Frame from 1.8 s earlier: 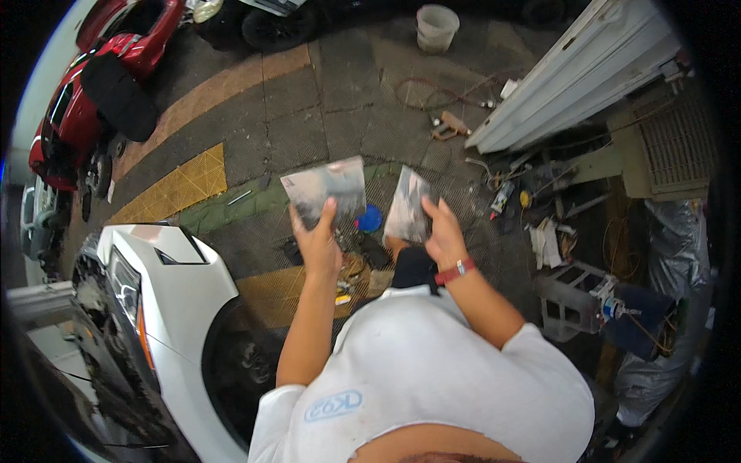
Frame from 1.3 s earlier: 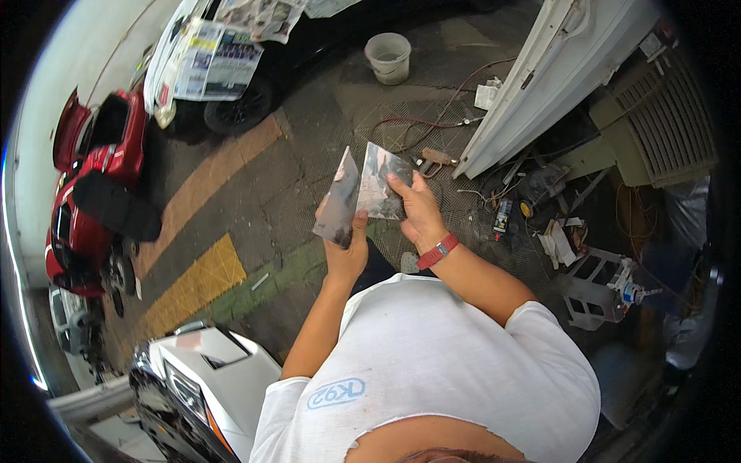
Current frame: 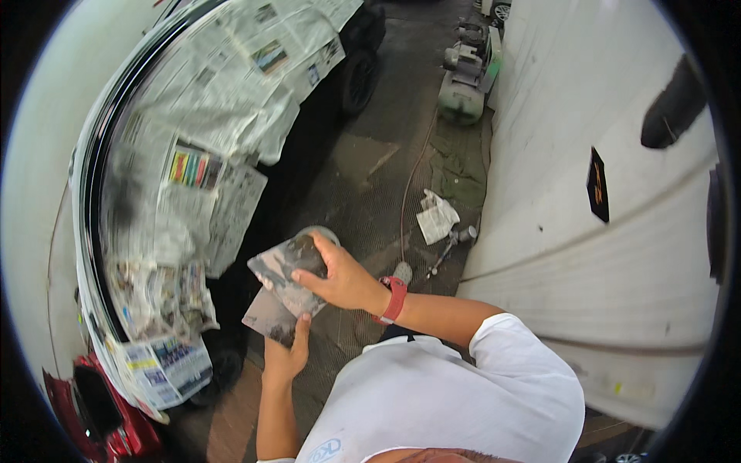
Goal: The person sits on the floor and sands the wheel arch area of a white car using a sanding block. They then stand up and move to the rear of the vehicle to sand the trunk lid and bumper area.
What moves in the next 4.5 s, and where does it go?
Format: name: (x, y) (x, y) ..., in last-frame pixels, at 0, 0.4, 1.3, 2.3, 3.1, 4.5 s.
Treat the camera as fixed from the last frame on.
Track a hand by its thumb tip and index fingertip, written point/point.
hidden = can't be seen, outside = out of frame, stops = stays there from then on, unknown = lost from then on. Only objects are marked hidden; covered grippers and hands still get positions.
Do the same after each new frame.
grey metal putty spreader: (273, 315) (322, 126) (372, 21) outside outside outside
metal putty spreader with pink filler stains: (292, 273) (360, 118) (391, 11) outside outside outside
left hand: (307, 317)/(297, 302) (350, 133)/(343, 131) (379, 23)/(382, 28) outside outside outside
right hand: (298, 276)/(299, 248) (369, 108)/(375, 99) (392, 10)/(397, 9) outside outside outside

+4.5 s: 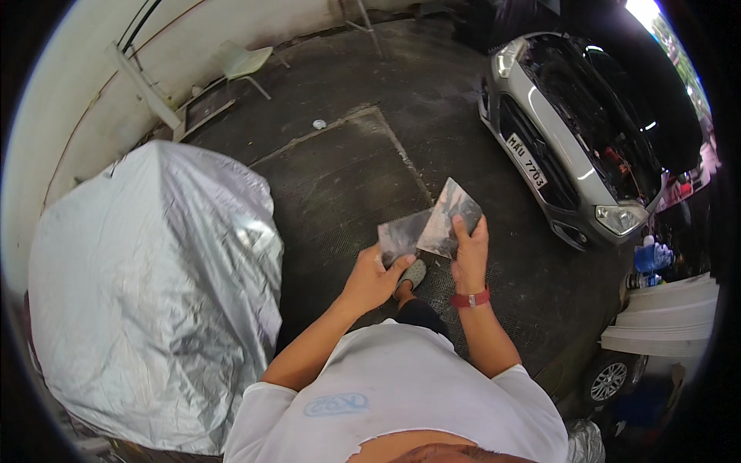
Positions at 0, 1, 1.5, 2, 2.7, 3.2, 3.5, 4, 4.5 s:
grey metal putty spreader: (403, 236) (417, 29) (429, 3) outside outside outside stops
metal putty spreader with pink filler stains: (449, 219) (437, 37) (448, 9) outside outside outside outside outside outside
left hand: (412, 260)/(406, 250) (420, 27)/(428, 36) (430, 4)/(429, 7) outside outside outside stops
right hand: (443, 223)/(449, 213) (440, 33)/(441, 34) (451, 9)/(446, 10) outside outside outside outside outside outside

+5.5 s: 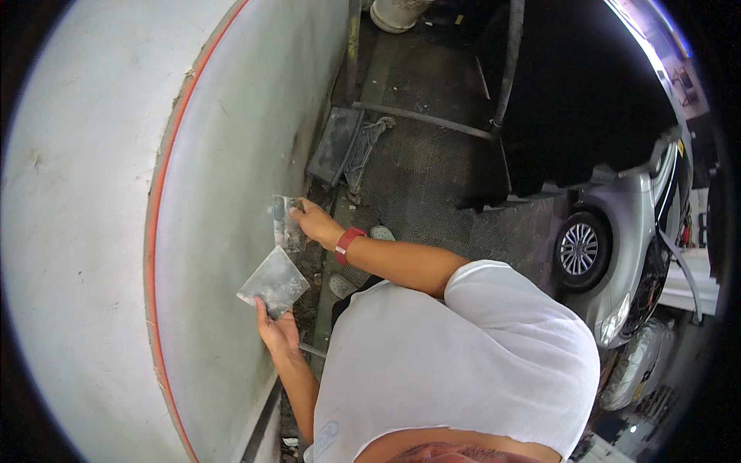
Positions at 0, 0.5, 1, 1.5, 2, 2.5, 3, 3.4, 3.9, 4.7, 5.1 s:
grey metal putty spreader: (274, 282) (252, 242) (312, 237) (384, 246) (441, 270) (478, 290) (521, 333) (544, 359) (554, 362) (600, 260) (600, 245)
metal putty spreader with pink filler stains: (288, 223) (252, 220) (272, 243) (356, 249) (437, 255) (480, 273) (531, 316) (546, 347) (563, 350) (592, 246) (594, 224)
left hand: (262, 301)/(269, 288) (237, 247)/(246, 238) (272, 255)/(266, 236) (362, 264)/(366, 254) (441, 253)/(451, 253) (480, 281)/(480, 283) (524, 319)/(532, 313) (541, 354)/(540, 352) (563, 347)/(569, 340) (594, 249)/(593, 255) (590, 230)/(594, 224)
right hand: (297, 219)/(296, 207) (279, 218)/(272, 223) (317, 229)/(329, 222) (394, 243)/(403, 236) (448, 269)/(454, 260) (486, 294)/(491, 296) (523, 339)/(520, 329) (547, 364)/(550, 362) (559, 362)/(562, 355) (603, 260)/(605, 261) (602, 247)/(597, 242)

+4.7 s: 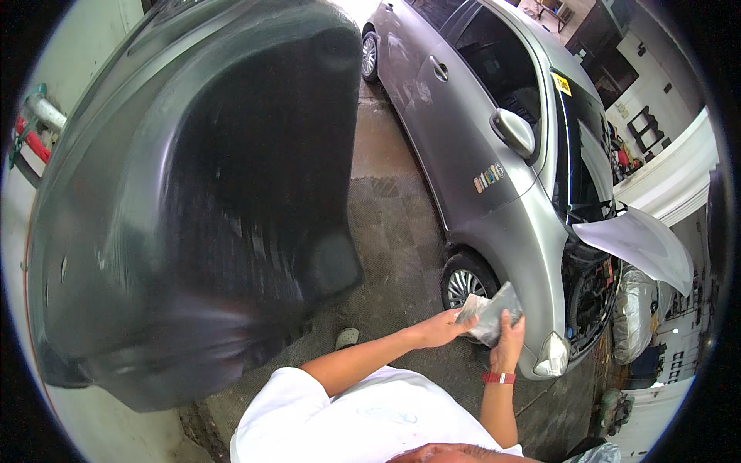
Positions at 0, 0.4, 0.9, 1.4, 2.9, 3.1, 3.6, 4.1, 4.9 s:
grey metal putty spreader: (497, 314) (487, 296) (485, 330) (527, 415) (586, 446) (588, 443) (606, 423) (619, 406) (637, 380)
metal putty spreader with pink filler stains: (472, 310) (461, 273) (469, 317) (527, 398) (580, 437) (594, 427) (605, 425) (620, 401) (637, 377)
left hand: (477, 321)/(480, 316) (457, 290)/(461, 272) (478, 327)/(480, 323) (519, 408)/(528, 393) (578, 442)/(575, 440) (594, 429)/(592, 427) (604, 426)/(603, 423) (623, 404)/(614, 406) (639, 378)/(634, 377)
right hand: (501, 315)/(506, 305) (491, 298)/(480, 290) (497, 325)/(505, 315) (529, 420)/(523, 410) (587, 447)/(587, 448) (590, 447)/(588, 445) (597, 434)/(600, 431) (621, 408)/(619, 407) (638, 381)/(637, 379)

